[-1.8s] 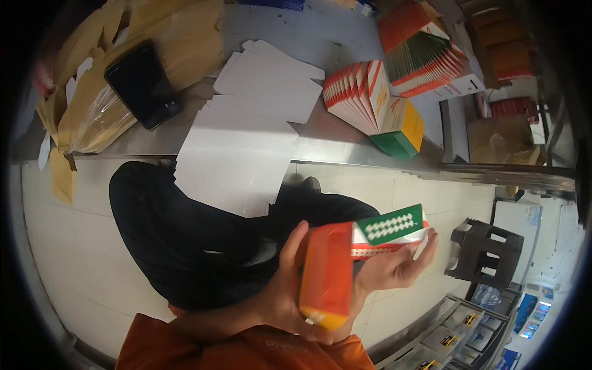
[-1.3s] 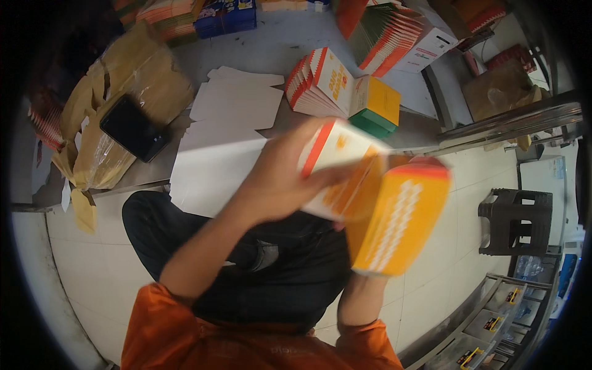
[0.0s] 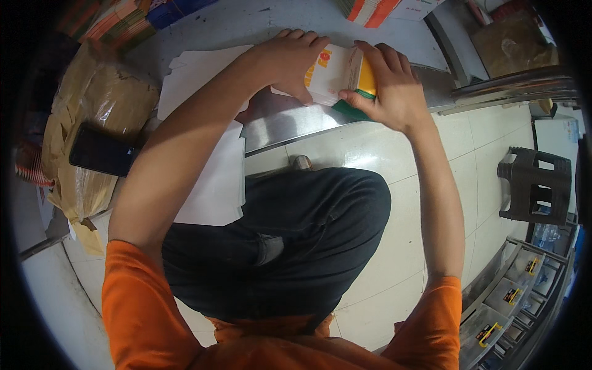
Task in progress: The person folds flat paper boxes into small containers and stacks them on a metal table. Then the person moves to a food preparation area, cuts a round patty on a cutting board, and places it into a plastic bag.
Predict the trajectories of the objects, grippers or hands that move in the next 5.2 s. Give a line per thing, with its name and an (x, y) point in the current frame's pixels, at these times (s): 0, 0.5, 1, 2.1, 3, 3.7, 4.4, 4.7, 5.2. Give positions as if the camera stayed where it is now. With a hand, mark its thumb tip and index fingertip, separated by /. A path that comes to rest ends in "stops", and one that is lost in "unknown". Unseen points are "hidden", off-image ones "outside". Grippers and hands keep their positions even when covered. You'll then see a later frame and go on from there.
printed paper burger box: (344, 76) (333, 71) (329, 55) (328, 68) stops
printed paper burger box: (215, 157) (215, 157) (196, 137) (201, 145) (227, 73) (248, 115) (185, 154) (195, 274) (175, 272)
left hand: (304, 101)/(325, 42) (316, 100)/(302, 39) (241, 171)/(187, 136) (232, 193)/(229, 180) (241, 212)/(244, 198) (272, 243)/(258, 204) (266, 243)/(230, 189) (235, 245)/(224, 234) (244, 255)/(233, 235)
right hand: (345, 94)/(363, 44) (339, 62)/(349, 29) (346, 76)/(369, 38) (266, 178)/(269, 184) (253, 211)/(260, 209) (305, 192)/(318, 197) (280, 248)/(285, 248) (254, 253)/(262, 252) (255, 261)/(262, 257)

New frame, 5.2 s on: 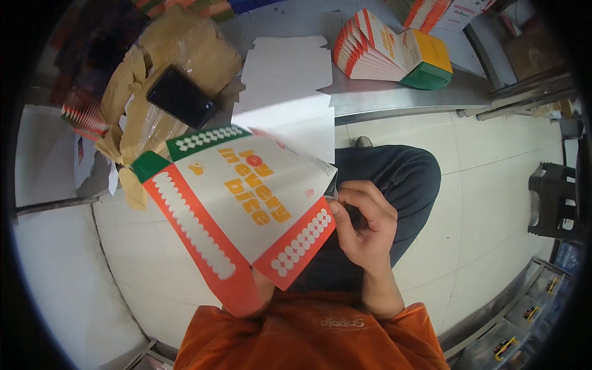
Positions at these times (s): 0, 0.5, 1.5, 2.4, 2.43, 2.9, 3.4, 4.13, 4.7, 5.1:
printed paper burger box: (250, 203) (270, 215) (260, 132) (300, 178) (299, 176) (273, 175) (271, 176) (286, 155) (285, 160) (283, 139)
left hand: (321, 198)/(314, 177) (317, 184)/(312, 168) (302, 212)/(281, 154) (330, 189)/(331, 171) (333, 190)/(335, 172) (338, 185)/(335, 170) (349, 189)/(344, 166) (314, 169)/(314, 158) (317, 177)/(315, 165) (330, 157)/(322, 141)
right hand: (331, 202)/(340, 198) (341, 195)/(353, 192) (309, 220)/(332, 147) (340, 185)/(352, 179) (340, 184)/(352, 178) (350, 189)/(351, 180) (338, 198)/(360, 162) (329, 178)/(335, 172) (329, 181)/(330, 172) (323, 174)/(334, 151)

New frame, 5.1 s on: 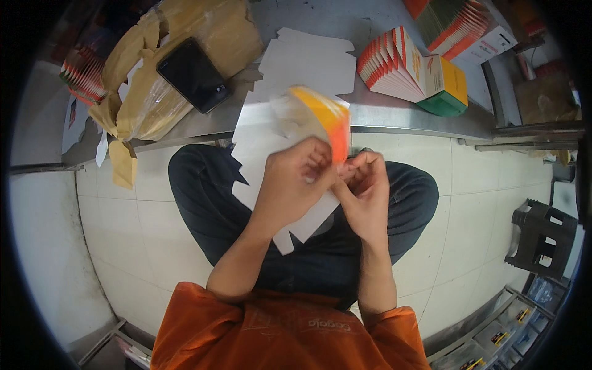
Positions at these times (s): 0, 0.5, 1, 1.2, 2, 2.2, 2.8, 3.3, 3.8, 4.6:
printed paper burger box: (296, 139) (311, 135) (284, 126) (274, 130) (295, 165) (306, 212) (296, 197) (330, 203) (329, 249) (342, 212)
left hand: (342, 166)/(336, 148) (320, 209)/(324, 187) (323, 186)/(326, 178) (320, 186)/(324, 178) (306, 237)/(303, 207) (304, 211)/(298, 193) (328, 221)/(330, 208) (335, 223)/(345, 204) (314, 202)/(316, 182) (301, 222)/(298, 168)
right hand: (330, 181)/(344, 159) (345, 167)/(338, 185) (332, 183)/(339, 183) (331, 188)/(337, 185) (343, 219)/(356, 163) (319, 239)/(332, 212) (335, 216)/(347, 209) (345, 213)/(355, 198) (366, 190)/(367, 214) (420, 179)/(430, 167)

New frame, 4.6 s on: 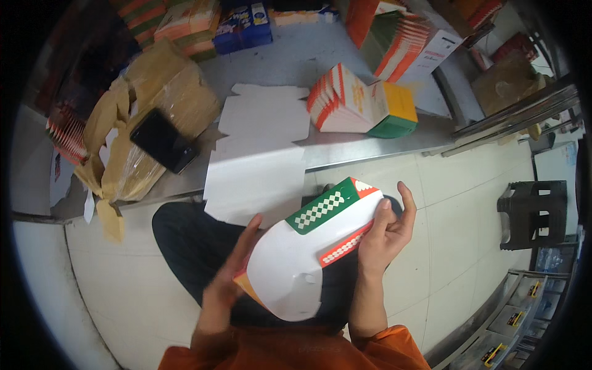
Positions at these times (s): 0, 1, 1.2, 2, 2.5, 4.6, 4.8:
printed paper burger box: (305, 250) (389, 96) (367, 105) (363, 105) (377, 105) stops
printed paper burger box: (259, 153) (259, 153) (259, 153) (252, 148) (247, 159) (326, 144) (251, 173)
left hand: (267, 264)/(263, 216) (355, 71)/(336, 63) (356, 102)/(343, 63) (324, 173)/(291, 123) (246, 170)/(245, 177) (295, 237)/(296, 220) (297, 242)/(282, 203)
right hand: (377, 206)/(385, 192) (460, 105)/(446, 93) (393, 98)/(404, 84) (373, 100)/(377, 80) (304, 179)/(308, 172) (297, 217)/(311, 219) (289, 240)/(296, 234)

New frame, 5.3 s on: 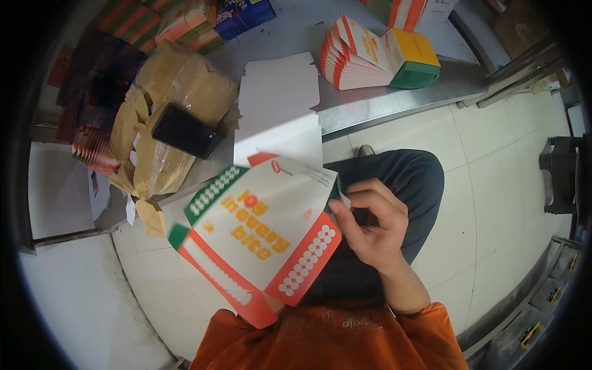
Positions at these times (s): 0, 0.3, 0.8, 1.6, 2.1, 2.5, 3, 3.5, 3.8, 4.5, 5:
printed paper burger box: (259, 227) (251, 188) (325, 163) (301, 204) (283, 187) (282, 187) (289, 170) (287, 170) (302, 152) (307, 142) (274, 149)
left hand: (302, 210)/(293, 197) (304, 218)/(297, 201) (310, 272)/(327, 242) (320, 212)/(317, 201) (320, 199)/(310, 186) (324, 213)/(317, 172) (317, 198)/(318, 188) (321, 172)/(316, 157) (344, 204)/(324, 151) (335, 212)/(327, 191) (321, 188)/(324, 181)
right hand: (331, 209)/(341, 205) (320, 224)/(328, 215) (360, 168)/(342, 168) (327, 210)/(333, 203) (309, 227)/(334, 186) (330, 197)/(334, 199) (325, 201)/(328, 193) (321, 199)/(332, 168) (332, 190)/(329, 197) (342, 170)/(353, 188) (331, 190)/(333, 186)

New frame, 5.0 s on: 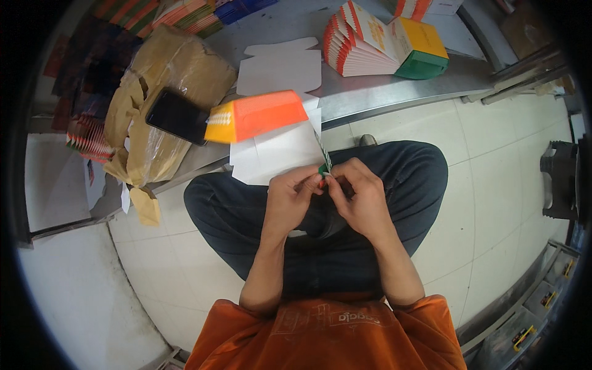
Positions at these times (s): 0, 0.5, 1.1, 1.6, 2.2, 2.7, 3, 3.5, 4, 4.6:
printed paper burger box: (273, 134) (301, 122) (276, 183) (290, 206) (317, 205) (325, 250) (334, 208) (327, 181) (401, 35) (382, 49)
left hand: (321, 177)/(323, 169) (318, 192)/(317, 166) (284, 210)/(262, 204) (306, 210)/(303, 203) (338, 268)/(347, 204) (325, 185)/(318, 189) (273, 240)/(285, 170) (299, 219)/(299, 158) (364, 2)/outside (372, 48)/(348, 11)
right hand: (331, 179)/(333, 174) (324, 186)/(330, 163) (307, 224)/(315, 201) (319, 213)/(327, 201) (336, 194)/(354, 190) (349, 183)/(356, 202) (419, 154)/(421, 141) (345, 177)/(352, 136) (459, 21)/(457, 7) (392, 37)/(395, 15)

